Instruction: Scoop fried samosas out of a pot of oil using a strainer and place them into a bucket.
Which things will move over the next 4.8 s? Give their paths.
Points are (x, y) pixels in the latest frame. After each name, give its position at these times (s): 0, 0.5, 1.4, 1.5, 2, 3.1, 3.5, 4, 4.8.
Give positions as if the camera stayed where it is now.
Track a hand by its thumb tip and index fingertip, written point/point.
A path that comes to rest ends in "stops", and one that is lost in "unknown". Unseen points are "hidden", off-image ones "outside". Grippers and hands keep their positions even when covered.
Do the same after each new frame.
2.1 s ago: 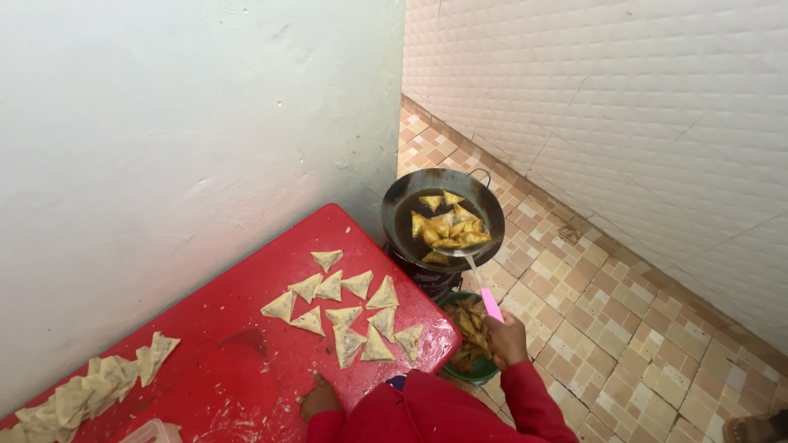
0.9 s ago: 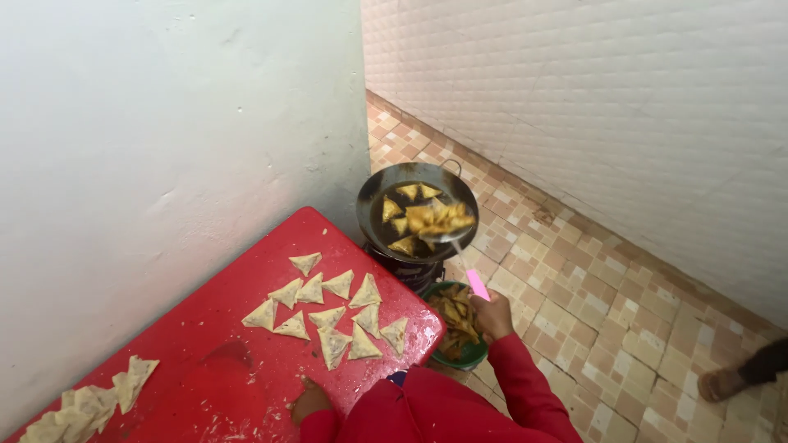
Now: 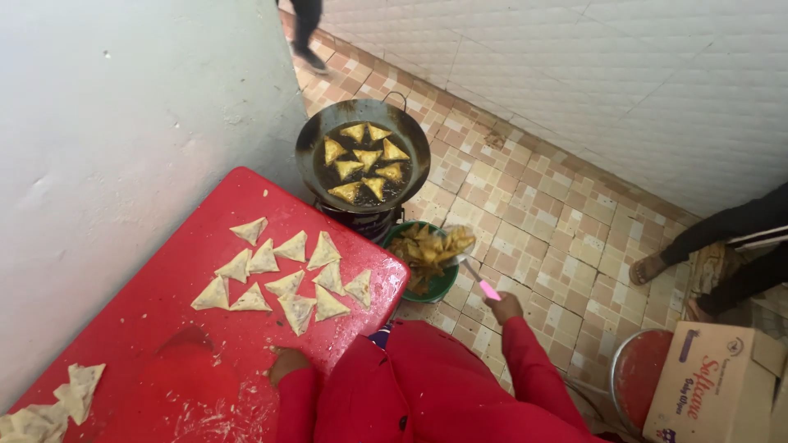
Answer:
wire strainer with pink handle: (463, 260) (441, 269) (510, 196) (485, 156) (417, 144) (363, 183) (382, 199) (402, 203) (400, 160)
large heap of fried samosas: (446, 245) (423, 261) hidden hidden hidden hidden hidden hidden hidden
bunch of about six fried samosas: (363, 162) (363, 162) (363, 162) (363, 162) (363, 162) (339, 163) (358, 177) (380, 172) (376, 118)
left hand: (293, 361)/(266, 346) (292, 365)/(266, 348) (297, 363)/(269, 349) (298, 364)/(270, 347) (293, 356)/(268, 339) (305, 363)/(269, 343) (306, 363)/(271, 344) (304, 360)/(269, 343) (311, 363)/(272, 345)
right hand: (485, 298)/(488, 298) (455, 297)/(456, 290) (499, 258)/(501, 265) (496, 222)/(489, 228) (450, 174)/(451, 176) (386, 210)/(393, 211) (407, 236)/(408, 234) (434, 254)/(437, 250) (425, 237)/(421, 225)

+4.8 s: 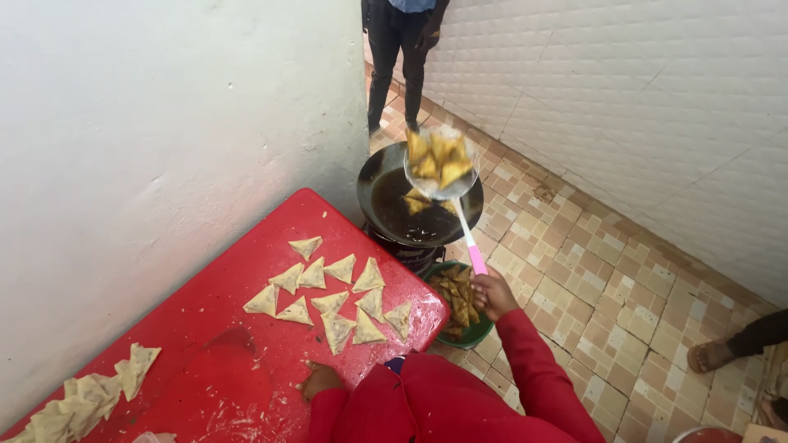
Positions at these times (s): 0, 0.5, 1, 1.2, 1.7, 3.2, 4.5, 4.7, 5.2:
wire strainer with pink handle: (454, 199) (460, 180) (453, 199) (458, 187) (464, 182) (467, 194) (563, 242) (541, 288) (499, 319)
bunch of about six fried samosas: (438, 159) (447, 130) (439, 153) (444, 137) (450, 128) (452, 145) (553, 200) (529, 258) (477, 296)
left hand: (337, 386)/(303, 359) (332, 383)/(303, 359) (326, 376)/(302, 357) (333, 382)/(303, 359) (331, 382)/(302, 360) (327, 378)/(302, 357) (321, 382)/(298, 360) stops
right hand: (470, 277)/(466, 265) (465, 258)/(471, 250) (459, 277)/(464, 269) (462, 269)/(468, 260) (467, 268)/(470, 262) (472, 273)/(475, 266) (559, 314)/(562, 311) (544, 344)/(552, 342) (510, 354)/(513, 350)

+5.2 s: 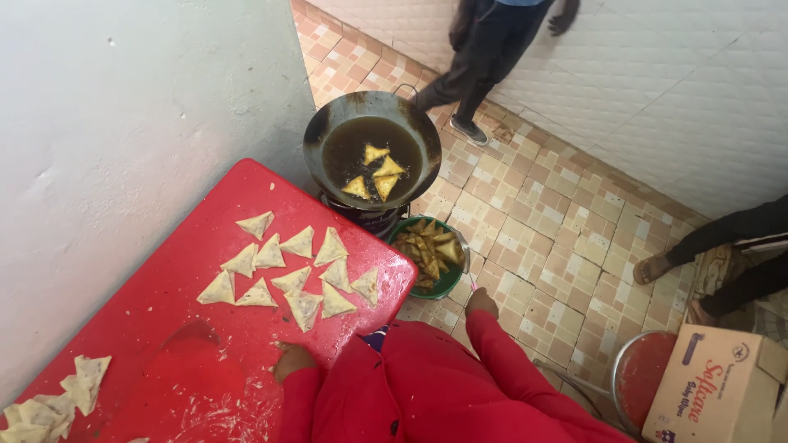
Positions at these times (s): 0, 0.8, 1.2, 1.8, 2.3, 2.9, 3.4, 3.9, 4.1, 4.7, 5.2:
wire strainer with pink handle: (465, 269) (473, 271) (480, 265) (440, 155) (385, 184) (376, 159) (396, 162) (395, 135) (397, 167) (401, 171) (399, 163)
bunch of four fried samosas: (377, 172) (377, 172) (377, 172) (377, 172) (351, 171) (343, 133) (368, 138) (363, 95) (365, 141) (367, 147) (355, 140)
right hand: (478, 301)/(481, 296) (475, 312)/(484, 303) (482, 305)/(487, 304) (464, 196)/(474, 204) (423, 206)/(417, 222) (408, 194)/(399, 212) (424, 205)/(414, 219) (411, 217)/(418, 213) (411, 232)/(413, 228) (413, 232)/(415, 229) (417, 232)/(419, 227)

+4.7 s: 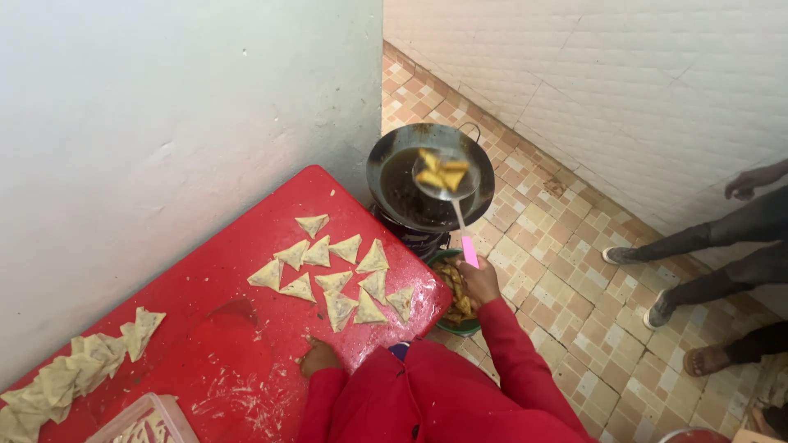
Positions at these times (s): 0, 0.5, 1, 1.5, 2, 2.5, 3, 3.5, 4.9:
wire strainer with pink handle: (456, 202) (455, 195) (469, 159) (479, 144) (474, 173) (468, 208) (553, 256) (491, 312) (481, 299)
bunch of four fried samosas: (441, 171) (440, 160) (456, 108) (466, 85) (458, 122) (449, 170) (536, 217) (470, 279) (464, 285)
right hand: (457, 261)/(459, 259) (461, 261)/(463, 258) (467, 248)/(470, 241) (475, 239)/(479, 229) (475, 259)/(484, 261) (474, 278)/(479, 267) (560, 321)/(568, 312) (499, 348)/(504, 351) (498, 335)/(498, 328)

